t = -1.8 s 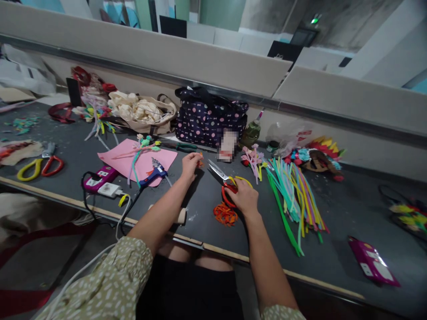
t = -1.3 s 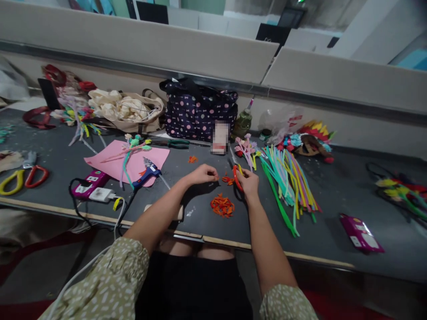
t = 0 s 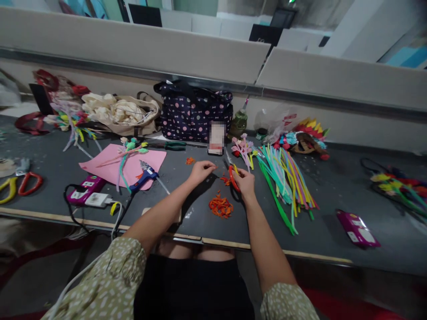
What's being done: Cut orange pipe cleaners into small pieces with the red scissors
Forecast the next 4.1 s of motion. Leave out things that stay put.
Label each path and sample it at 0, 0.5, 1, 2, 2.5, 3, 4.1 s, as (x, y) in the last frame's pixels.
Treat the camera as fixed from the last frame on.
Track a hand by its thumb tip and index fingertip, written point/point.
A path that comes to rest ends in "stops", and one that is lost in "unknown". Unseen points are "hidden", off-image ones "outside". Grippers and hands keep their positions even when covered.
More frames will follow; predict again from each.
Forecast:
red and yellow scissors: (232, 170) (221, 173) stops
small orange pipe cleaner piece: (216, 166) (198, 155) (196, 155) stops
left hand: (215, 169)/(215, 170) (198, 155)/(197, 155) (197, 154)/(195, 155) (199, 157)/(195, 157) (199, 157)/(195, 157) (194, 155)/(191, 156) (195, 155)/(194, 156)
right hand: (231, 171)/(231, 169) (221, 178)/(224, 171) (217, 181)/(220, 172) (217, 181)/(220, 172) (218, 181)/(219, 172) (218, 181)/(223, 171) (219, 180)/(224, 171)

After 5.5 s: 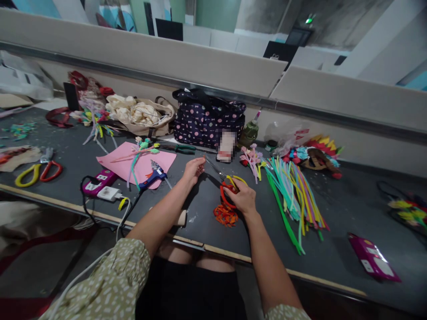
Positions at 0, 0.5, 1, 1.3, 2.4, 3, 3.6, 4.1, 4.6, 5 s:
red and yellow scissors: (225, 180) (224, 181) (225, 181) (225, 181) (226, 180) (229, 180) (237, 179) (242, 178) (239, 176) (239, 175)
left hand: (206, 160)/(204, 161) (207, 161)/(204, 161) (207, 163)/(205, 162) (208, 162)/(206, 162) (207, 162)/(206, 161) (206, 161)/(204, 161) (223, 199)/(226, 197) (224, 185)/(227, 183) (228, 187)/(227, 187) (228, 187)/(226, 188)
right hand: (225, 187)/(230, 178) (225, 188)/(229, 179) (225, 188)/(228, 179) (226, 188)/(228, 180) (227, 188)/(232, 179) (230, 185)/(236, 179) (236, 181)/(240, 178) (242, 178)/(242, 178) (239, 179)/(239, 177) (238, 179)/(239, 178)

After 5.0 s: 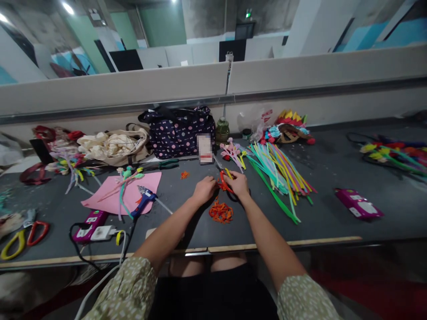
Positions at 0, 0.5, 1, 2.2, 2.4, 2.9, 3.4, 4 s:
red and yellow scissors: (223, 172) (222, 176) (218, 179) (214, 179) (214, 179) (214, 182) stops
small orange pipe cleaner piece: hidden (208, 177) (195, 170) (190, 169) (190, 169) (190, 170) stops
left hand: (218, 187)/(217, 188) (207, 178)/(208, 179) (197, 170)/(196, 172) (193, 169)/(190, 169) (192, 169)/(189, 169) (191, 170)/(189, 170) (191, 171)/(189, 171) (192, 174)/(190, 173)
right hand: (224, 176)/(225, 175) (222, 178)/(223, 174) (218, 182)/(220, 176) (215, 186)/(216, 177) (215, 186)/(216, 177) (214, 188)/(214, 178) stops

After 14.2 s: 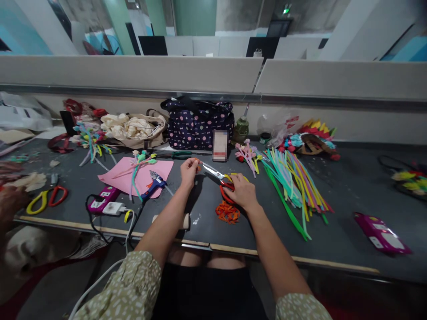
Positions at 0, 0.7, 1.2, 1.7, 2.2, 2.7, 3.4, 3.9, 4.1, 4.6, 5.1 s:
red and yellow scissors: (225, 179) (235, 176) (242, 173) (245, 171) (245, 171) (244, 171) (241, 172) (229, 176) (228, 178) (224, 181) (224, 182)
small orange pipe cleaner piece: hidden hidden hidden hidden hidden (228, 179) (217, 168) (203, 162) stops
left hand: (199, 161)/(199, 164) (207, 168)/(206, 169) (222, 195)/(223, 195) (223, 196)/(231, 194) (228, 186)/(232, 182) (227, 186)/(228, 187) (218, 170)/(219, 170) (205, 161)/(204, 162) stops
right hand: (224, 187)/(229, 177) (233, 178)/(238, 171) (241, 174)/(241, 172) (244, 173)/(243, 172) (243, 172)/(243, 171) (243, 172)/(243, 172) (241, 174)/(240, 171) (226, 184)/(233, 171) (228, 185)/(234, 174) (225, 188)/(228, 178) (224, 187)/(228, 178)

